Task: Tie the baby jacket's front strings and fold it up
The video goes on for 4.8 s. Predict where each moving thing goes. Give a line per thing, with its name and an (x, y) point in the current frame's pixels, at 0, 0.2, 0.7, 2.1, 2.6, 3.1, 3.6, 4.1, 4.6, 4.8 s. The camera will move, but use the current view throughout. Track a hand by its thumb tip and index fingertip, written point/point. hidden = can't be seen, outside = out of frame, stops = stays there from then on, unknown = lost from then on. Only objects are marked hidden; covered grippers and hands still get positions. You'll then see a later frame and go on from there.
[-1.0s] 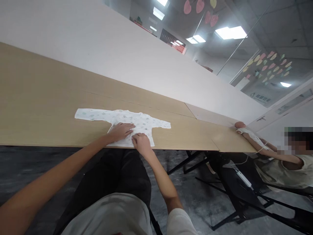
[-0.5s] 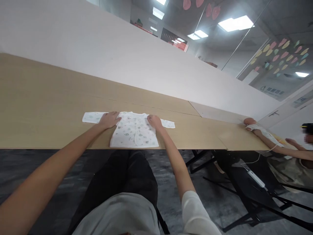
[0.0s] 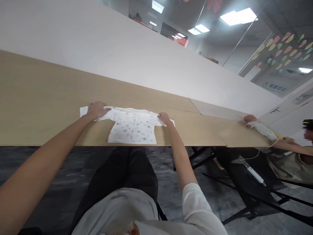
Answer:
white patterned baby jacket: (132, 124) (136, 103) (134, 116) (133, 127) (133, 127) (133, 126) stops
left hand: (111, 105)/(105, 105) (108, 85)/(101, 85) (97, 110)/(96, 111) (84, 132)/(90, 123) (85, 130)/(89, 123) (89, 129)/(89, 123) (88, 129)/(89, 122) (85, 127)/(83, 122) (89, 116)/(86, 111) (118, 115)/(118, 109)
right hand: (158, 115)/(158, 117) (165, 97)/(165, 99) (162, 117)/(164, 119) (179, 128)/(180, 124) (177, 130)/(174, 127) (155, 115)/(152, 111) (130, 125)/(126, 121) (121, 133)/(122, 130) (140, 136)/(137, 135) (140, 133)/(138, 132)

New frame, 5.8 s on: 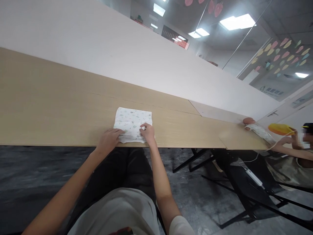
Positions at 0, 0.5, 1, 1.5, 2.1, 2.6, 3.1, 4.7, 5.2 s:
white patterned baby jacket: (133, 125) (133, 125) (132, 125) (134, 121) (133, 118) (134, 117) (133, 118) (133, 121) (134, 107)
left hand: (116, 136)/(125, 133) (115, 136)/(122, 133) (110, 136)/(114, 134) (112, 122)/(115, 122) (119, 110)/(116, 108) (120, 112)/(118, 106) (120, 113)/(121, 110) (120, 114)/(118, 115) (124, 88)/(122, 90)
right hand: (141, 129)/(139, 127) (145, 132)/(141, 132) (157, 138)/(149, 135) (157, 126)/(153, 124) (150, 116)/(153, 113) (152, 116)/(153, 112) (152, 117)/(151, 114) (150, 117)/(149, 117) (159, 93)/(159, 97)

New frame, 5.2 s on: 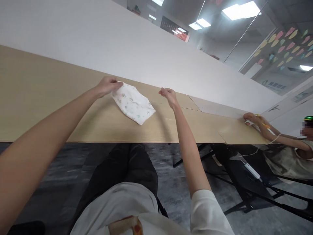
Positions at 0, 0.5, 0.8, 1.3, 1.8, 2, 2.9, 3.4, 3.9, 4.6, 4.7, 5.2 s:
white patterned baby jacket: (133, 103) (126, 94) (129, 89) (131, 120) (129, 122) (128, 123) (132, 122) stops
left hand: (122, 84)/(121, 86) (119, 62)/(115, 64) (110, 47)/(101, 45) (114, 105)/(107, 103) (87, 107)/(78, 107) (84, 108)/(77, 110) (132, 112)/(133, 114) (132, 112)/(133, 112) (132, 112)/(133, 112) (131, 112)/(134, 112) (131, 112)/(134, 112) (133, 116)/(132, 116)
right hand: (158, 89)/(158, 93) (149, 99)/(155, 103) (158, 85)/(169, 89) (155, 110)/(158, 112) (167, 119)/(165, 118) (168, 113)/(166, 111) (140, 110)/(140, 110) (136, 112)/(134, 112) (137, 113)/(135, 113) (135, 111)/(134, 112) (135, 112)/(134, 112) (138, 112)/(136, 110)

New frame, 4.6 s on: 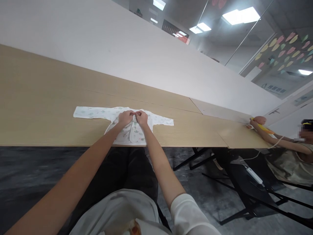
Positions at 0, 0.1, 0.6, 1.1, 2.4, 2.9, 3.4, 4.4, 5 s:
left hand: (132, 114)/(135, 114) (132, 114)/(135, 114) (133, 118)/(133, 118) (133, 120)/(133, 120) (134, 127)/(134, 128) (132, 127)/(132, 128) (134, 127)/(133, 127) (134, 128)/(133, 129) (131, 117)/(132, 117)
right hand: (136, 113)/(135, 113) (136, 114)/(134, 113) (139, 114)/(136, 112) (136, 121)/(134, 121) (138, 126)/(136, 125) (134, 129)/(135, 129) (135, 128)/(134, 128) (137, 128)/(136, 128) (139, 114)/(138, 113)

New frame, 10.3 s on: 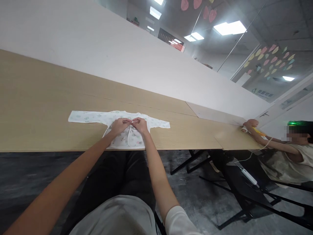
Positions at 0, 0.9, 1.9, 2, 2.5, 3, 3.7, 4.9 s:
left hand: (130, 122)/(132, 122) (128, 124)/(130, 123) (131, 132)/(131, 133) (131, 131)/(131, 132) (132, 130)/(130, 132) (131, 130)/(131, 132) (128, 131)/(129, 133) (112, 115)/(113, 113)
right hand: (131, 124)/(131, 122) (133, 124)/(132, 123) (134, 132)/(132, 131) (134, 132)/(132, 130) (133, 131)/(130, 130) (130, 131)/(129, 129) (132, 133)/(131, 130) (147, 119)/(146, 118)

